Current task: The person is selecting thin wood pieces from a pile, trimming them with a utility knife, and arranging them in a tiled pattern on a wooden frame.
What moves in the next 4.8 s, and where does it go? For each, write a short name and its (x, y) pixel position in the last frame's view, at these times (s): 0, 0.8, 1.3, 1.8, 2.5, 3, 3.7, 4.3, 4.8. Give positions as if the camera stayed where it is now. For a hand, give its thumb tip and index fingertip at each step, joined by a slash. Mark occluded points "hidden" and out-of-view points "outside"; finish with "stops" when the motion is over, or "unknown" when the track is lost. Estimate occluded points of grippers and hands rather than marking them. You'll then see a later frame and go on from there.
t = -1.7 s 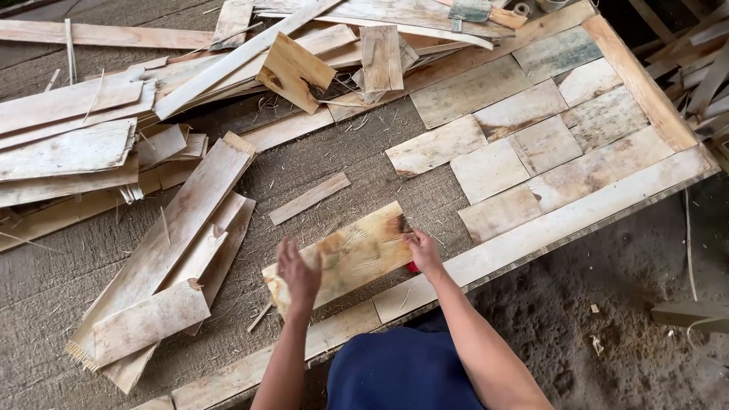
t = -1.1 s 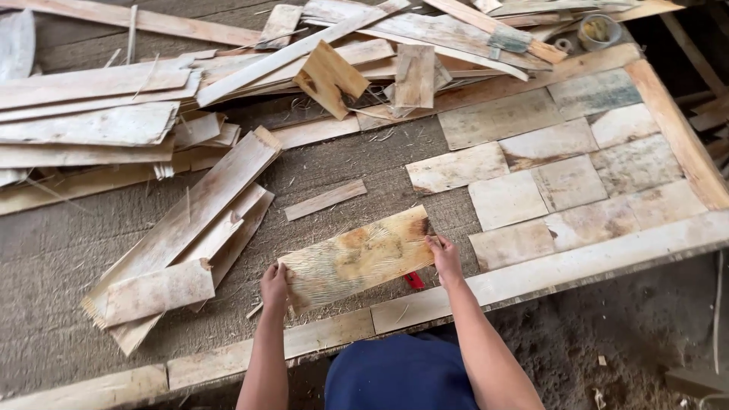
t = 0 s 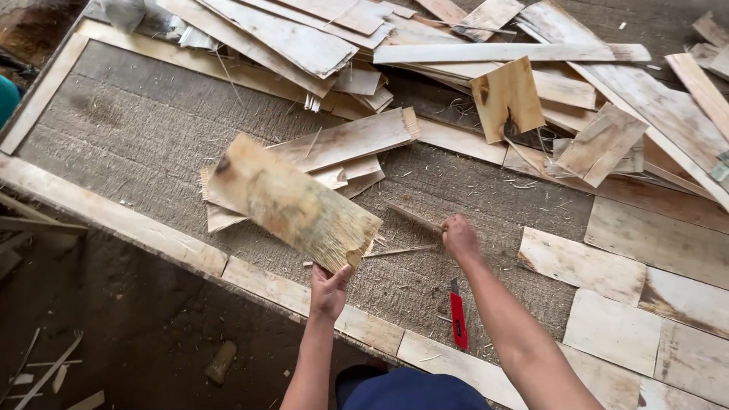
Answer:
wide yellowish veneer piece with dark knot: (294, 203) (343, 205) (374, 257) (380, 246) (378, 239) stops
red utility knife: (458, 317) (458, 317) (458, 317) (458, 317) (468, 264) (452, 260) (450, 266) (453, 282) (454, 260)
short narrow wood strip: (415, 219) (312, 263) stops
left hand: (347, 270)/(330, 253) (410, 273)/(393, 249) (413, 302)/(426, 249) (422, 278)/(429, 244) (434, 269)/(434, 237) (429, 273)/(441, 244) stops
right hand: (444, 237)/(443, 231) (412, 259)/(407, 246) (433, 271)/(444, 287) (443, 309)/(463, 312) (457, 272)/(460, 278) (446, 267)/(450, 274) (445, 276)/(448, 281) (449, 286)/(453, 293) (447, 265)/(454, 273)

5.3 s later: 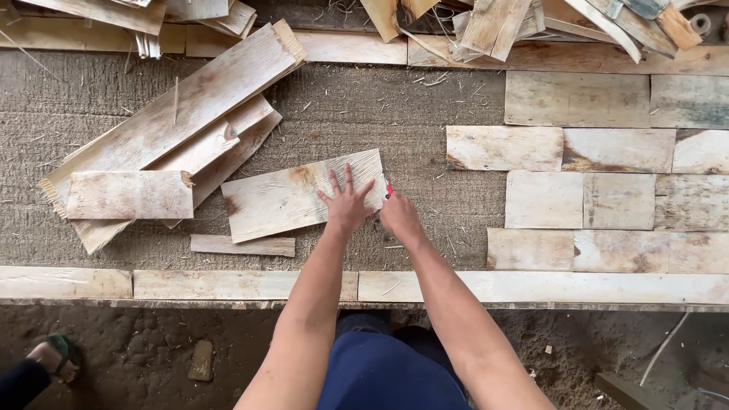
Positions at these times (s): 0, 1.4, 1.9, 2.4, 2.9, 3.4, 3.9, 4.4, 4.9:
red utility knife: (390, 191) (389, 191) (390, 196) (396, 202) (390, 192) (398, 217) (392, 197) (399, 227) (389, 247)
left hand: (375, 210)/(373, 182) (376, 210)/(373, 181) (375, 209)/(373, 180) (375, 210)/(373, 181) (375, 210)/(373, 181) (375, 210)/(374, 181) (375, 210)/(374, 181) (378, 209)/(374, 177) (363, 221)/(354, 161)
right hand: (384, 203)/(391, 207) (381, 202)/(393, 205) (385, 209)/(393, 212) (387, 214)/(397, 218) (383, 203)/(393, 207) (391, 227)/(400, 230) (385, 208)/(395, 207) (389, 233)/(398, 237) (390, 262)/(394, 244)

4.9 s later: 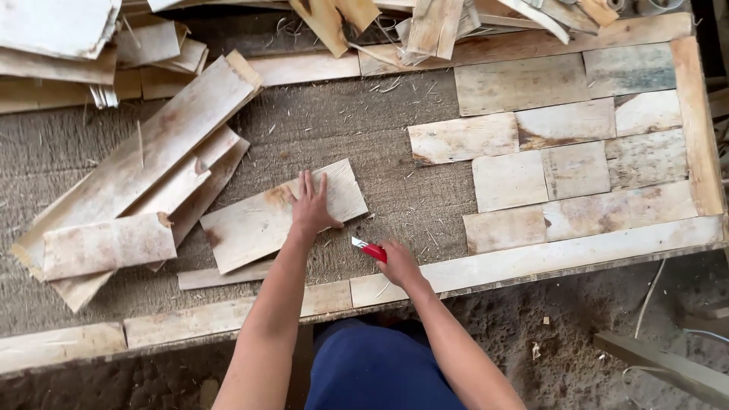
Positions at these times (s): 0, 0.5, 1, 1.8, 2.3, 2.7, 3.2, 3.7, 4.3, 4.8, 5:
wide yellowish veneer piece with dark knot: (284, 216) (309, 217) (317, 227) (314, 228) (313, 229) (312, 227) (294, 215) (337, 216) (356, 203) (343, 205) (345, 214)
left hand: (344, 229)/(325, 174) (365, 249)/(357, 184) (357, 262)/(355, 216) (360, 247)/(389, 220) (349, 245)/(388, 220) (349, 242)/(383, 217) (341, 205)/(348, 200) (315, 197)/(307, 170) (293, 227)/(267, 215) (273, 234)/(269, 225) (280, 237)/(271, 227)
right hand: (377, 264)/(377, 247) (381, 219)/(387, 225) (395, 227)/(394, 232) (388, 219)/(384, 226) (389, 222)/(380, 229) (401, 217)/(396, 226) (373, 233)/(410, 201) (396, 226)/(400, 221) (427, 215)/(435, 209) (430, 146)/(430, 155) (410, 110)/(408, 107)

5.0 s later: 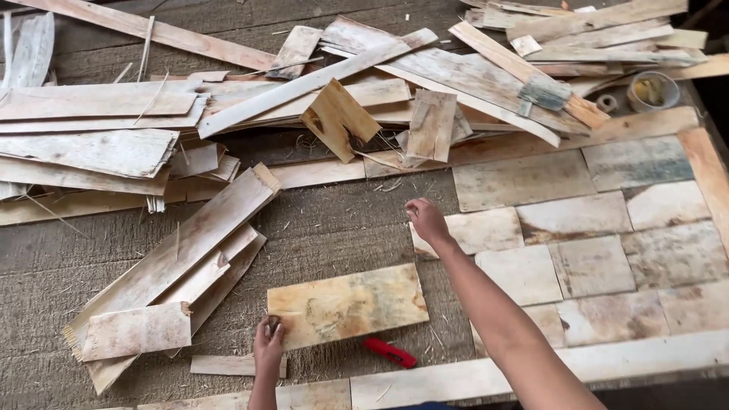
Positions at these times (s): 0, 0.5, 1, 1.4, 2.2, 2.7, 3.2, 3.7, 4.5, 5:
left hand: (282, 330)/(276, 319) (302, 323)/(280, 319) stops
right hand: (407, 212)/(405, 208) (396, 183)/(376, 183) (390, 187)/(386, 192) (346, 197)/(342, 206) (381, 208)/(374, 194) (383, 210)/(380, 192) (375, 237)/(369, 239) (426, 290)/(425, 288) (425, 281)/(426, 283) (425, 277)/(423, 278)

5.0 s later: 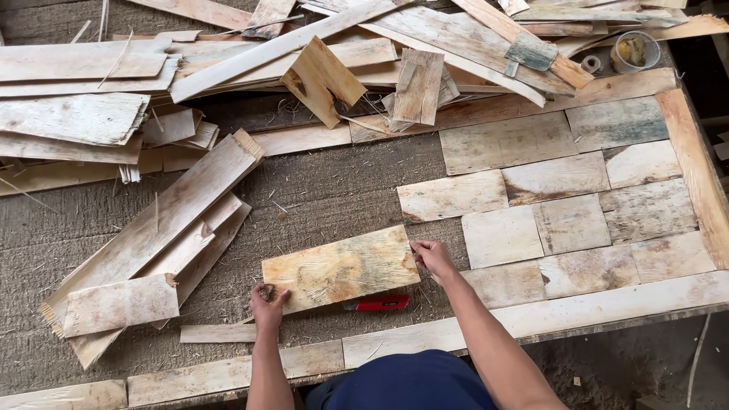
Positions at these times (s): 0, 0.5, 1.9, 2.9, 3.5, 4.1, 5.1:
wide yellowish veneer piece with dark knot: (339, 270) (341, 267) (376, 166) (376, 167) (365, 182) (357, 213) (352, 261)
left hand: (291, 291)/(266, 287) (293, 289)/(266, 284) (339, 201)/(307, 175) (333, 205)/(308, 185) (296, 200)/(295, 204) (295, 269)/(290, 266) (330, 288)/(327, 279)
right hand: (413, 242)/(410, 243) (408, 253)/(412, 242) (442, 168)/(444, 157) (449, 171)/(447, 167) (448, 185)/(450, 177) (425, 214)/(423, 207) (388, 246)/(383, 247)

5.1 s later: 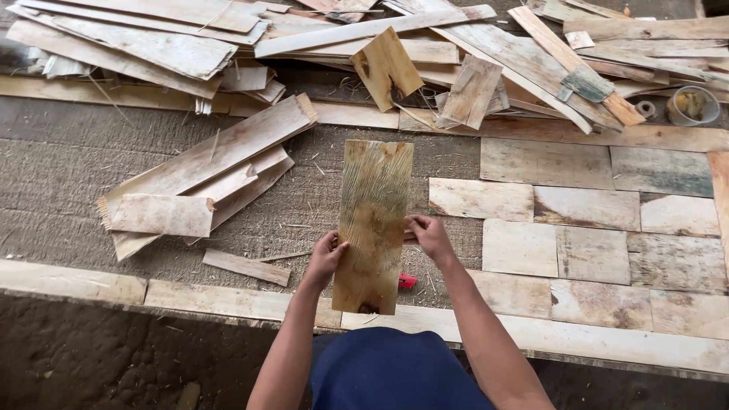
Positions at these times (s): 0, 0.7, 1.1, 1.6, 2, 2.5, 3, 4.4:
wide yellowish veneer piece with dark knot: (372, 227) (351, 221) (343, 217) (356, 208) (378, 215) (442, 197) (429, 204) (366, 222)
red utility knife: (407, 281) (399, 278) (408, 237) (394, 213) (424, 213) (481, 211) (471, 209) (401, 200)
left hand: (345, 247)/(345, 238) (329, 240)/(328, 234) (332, 235)/(328, 231) (362, 241)/(367, 237) (338, 235)/(338, 229) (352, 253)/(353, 244) (335, 240)/(335, 240) (347, 243)/(340, 236)
right hand: (409, 218)/(404, 220) (394, 287)/(401, 281) (412, 244)/(411, 253) (365, 228)/(375, 225) (400, 218)/(405, 222) (459, 208)/(462, 212) (451, 209)/(453, 214) (394, 213)/(395, 212)

